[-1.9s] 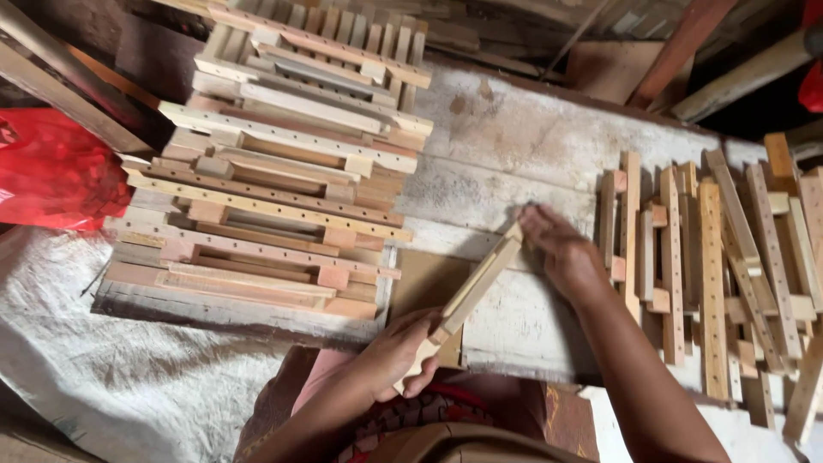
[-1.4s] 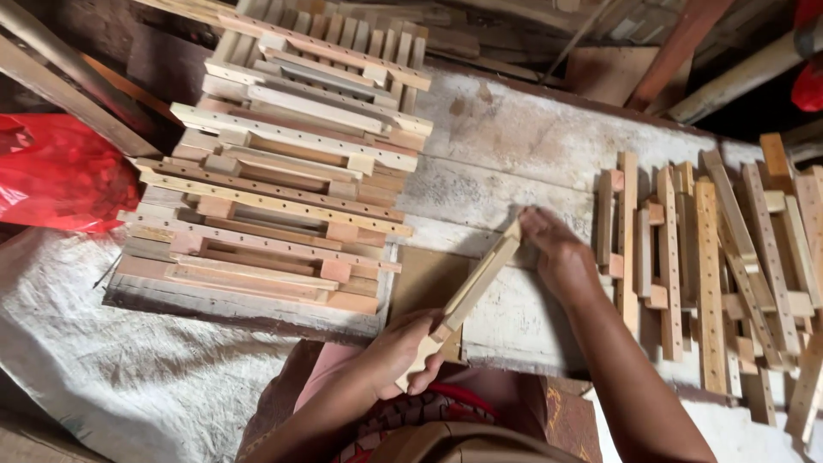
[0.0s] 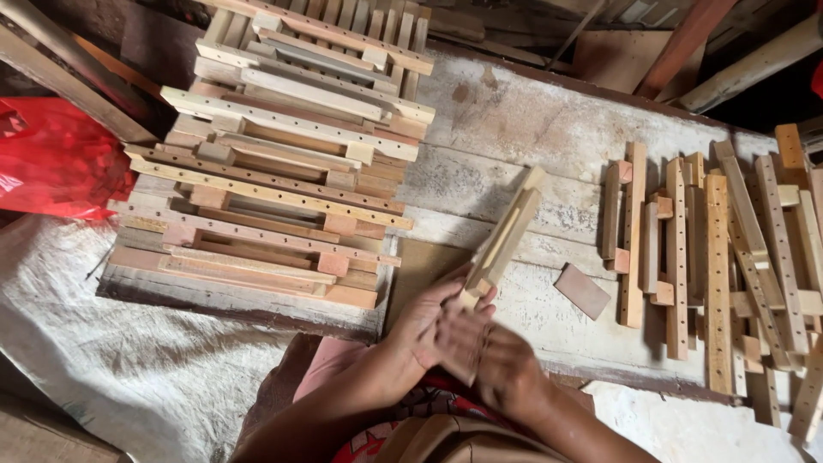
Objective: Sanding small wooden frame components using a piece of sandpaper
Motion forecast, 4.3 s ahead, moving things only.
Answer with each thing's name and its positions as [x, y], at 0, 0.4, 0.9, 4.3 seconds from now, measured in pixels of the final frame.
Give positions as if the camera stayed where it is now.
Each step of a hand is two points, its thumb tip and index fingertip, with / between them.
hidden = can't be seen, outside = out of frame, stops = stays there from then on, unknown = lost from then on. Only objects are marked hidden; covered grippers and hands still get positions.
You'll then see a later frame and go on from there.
pale drilled wooden rail with handle: [499, 244] [484, 258] [486, 271] [486, 249]
brown sandpaper piece: [457, 345] [548, 284] [513, 259] [432, 317]
left hand: [462, 285]/[485, 276] [438, 278]/[465, 289] [442, 285]/[468, 307] [427, 277]/[436, 316]
right hand: [474, 357]/[441, 342] [545, 306]/[543, 278] [543, 286]/[500, 256] [466, 314]/[437, 280]

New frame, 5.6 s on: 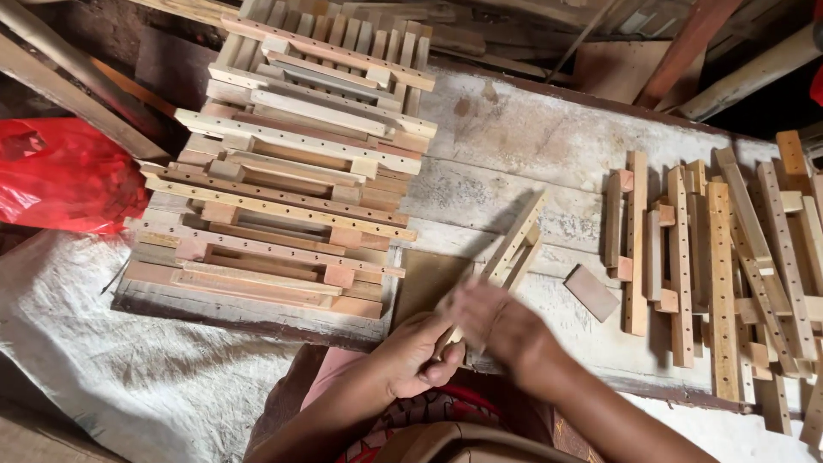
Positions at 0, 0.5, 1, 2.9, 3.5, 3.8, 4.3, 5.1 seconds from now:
pale drilled wooden rail with handle: [503, 264] [505, 264] [502, 268] [491, 271] [488, 262] [519, 258] [521, 255] [348, 114]
brown sandpaper piece: [463, 309] [461, 315] [509, 246] [541, 257] [511, 284] [545, 291] [535, 300] [530, 75]
left hand: [458, 311]/[478, 338] [457, 316]/[461, 340] [471, 336]/[476, 328] [449, 313]/[464, 330] [449, 314]/[469, 332] [455, 318]/[480, 343] [447, 323]/[472, 347] [255, 137]/[258, 115]
right hand: [488, 310]/[471, 311] [486, 325]/[457, 295] [529, 283]/[478, 260] [539, 279]/[535, 268] [521, 273]/[512, 268] [554, 282]/[542, 271] [536, 284]/[522, 282] [534, 80]/[516, 85]

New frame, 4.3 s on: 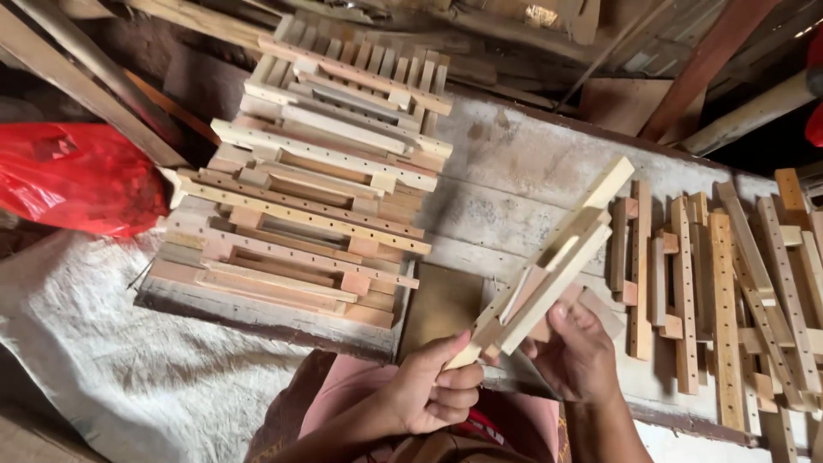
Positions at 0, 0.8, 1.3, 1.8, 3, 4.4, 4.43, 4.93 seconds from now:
pale drilled wooden rail with handle: [545, 266] [383, 116] [381, 4] [366, 29] [431, 69] stops
brown sandpaper piece: [553, 313] [559, 99] [490, 42] [467, 57] [678, 289] [600, 297] [581, 297] [506, 343]
short wooden strip with two pink blocks: [620, 248] [620, 248] [620, 248] [620, 248] [619, 242] [551, 289] [547, 293] [506, 323]
left hand: [465, 330]/[489, 355] [301, 140]/[304, 120] [309, 1]/outside [289, 23]/[290, 12] [620, 283]/[601, 279] [541, 296]/[543, 313] [532, 301]/[533, 320] [486, 323]/[490, 351]
right hand: [555, 297]/[540, 294] [564, 104]/[545, 108] [483, 35]/[475, 52] [446, 58]/[461, 79] [668, 294]/[679, 280] [589, 306]/[598, 288] [565, 308]/[576, 289] [504, 348]/[506, 321]

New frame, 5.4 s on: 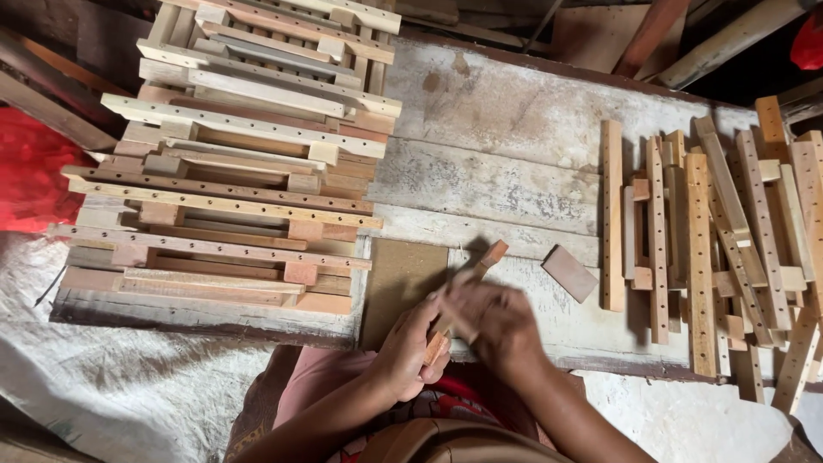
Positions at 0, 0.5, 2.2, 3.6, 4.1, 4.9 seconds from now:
brown sandpaper piece: [458, 316] [451, 329] [480, 279] [449, 326] [523, 287] [492, 262]
short wooden strip with two pink blocks: [463, 298] [459, 305] [447, 318] [453, 313] stops
left hand: [437, 292]/[456, 311] [430, 301]/[449, 321] [436, 346]/[435, 327] [429, 342]/[410, 287] [427, 344]/[412, 300] [454, 332]/[442, 315]
right hand: [460, 308]/[455, 295] [473, 328]/[452, 316] [549, 290]/[479, 271] [478, 343]/[445, 322] [524, 313]/[519, 280] [520, 286]/[492, 248]

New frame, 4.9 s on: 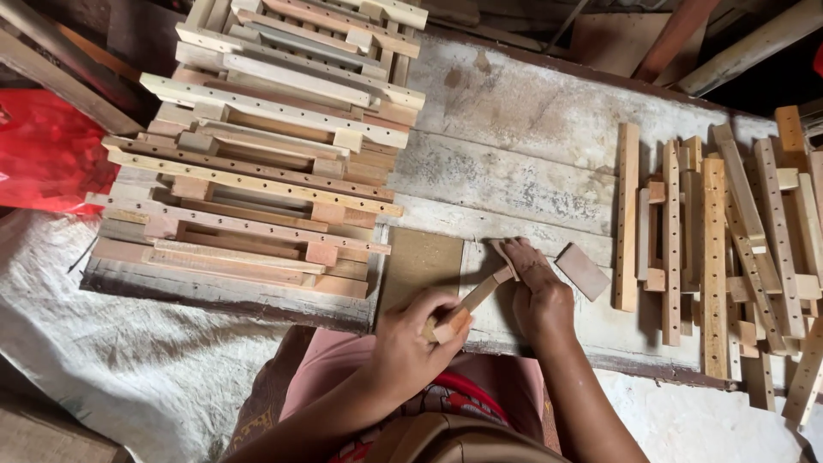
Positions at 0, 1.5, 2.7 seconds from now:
brown sandpaper piece: [507, 260] [474, 279] [464, 301]
short wooden strip with two pink blocks: [471, 300] [453, 331] [451, 329]
left hand: [470, 322]/[460, 304] [478, 309]/[484, 314] [453, 352]/[433, 349]
right hand: [533, 284]/[508, 246] [491, 295]/[484, 271] [476, 314]/[473, 315]

